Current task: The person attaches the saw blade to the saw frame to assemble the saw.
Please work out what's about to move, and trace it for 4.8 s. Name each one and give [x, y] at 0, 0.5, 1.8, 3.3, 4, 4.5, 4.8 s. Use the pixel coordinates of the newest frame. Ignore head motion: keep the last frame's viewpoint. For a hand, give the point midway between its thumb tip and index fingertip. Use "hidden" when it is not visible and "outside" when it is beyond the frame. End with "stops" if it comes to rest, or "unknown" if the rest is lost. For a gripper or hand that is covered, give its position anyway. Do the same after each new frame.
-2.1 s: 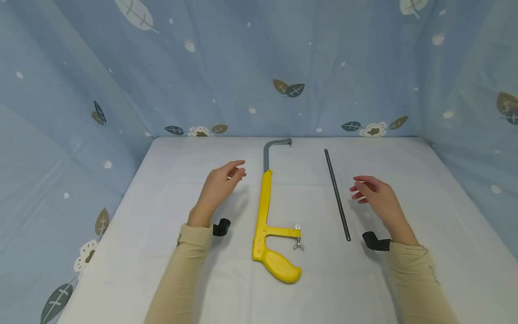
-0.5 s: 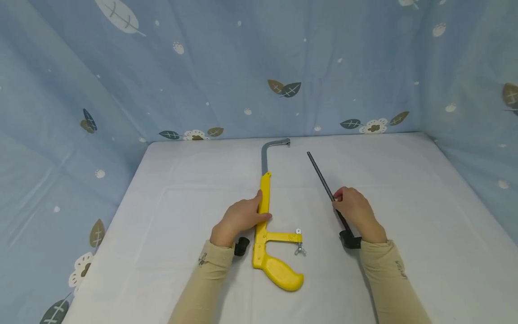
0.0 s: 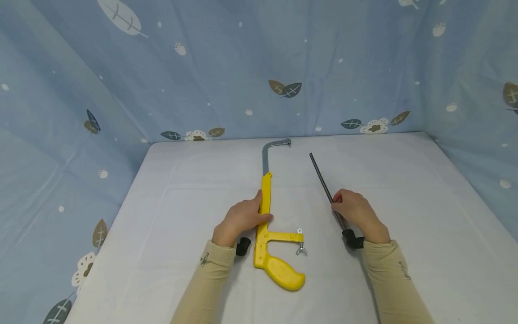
metal saw blade: [329, 193] [324, 198] [301, 189] [301, 182] stops
right hand: [334, 205] [325, 202] [301, 189] [302, 182] stops

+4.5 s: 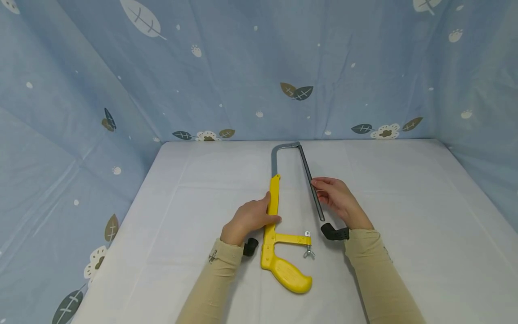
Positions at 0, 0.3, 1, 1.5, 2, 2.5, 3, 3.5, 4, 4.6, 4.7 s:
metal saw blade: [312, 183] [312, 182] [307, 186] [303, 188] stops
right hand: [311, 182] [312, 181] [307, 188] [305, 192] [304, 194] [304, 195] [306, 192] [304, 198] [307, 231] [321, 262] [320, 264]

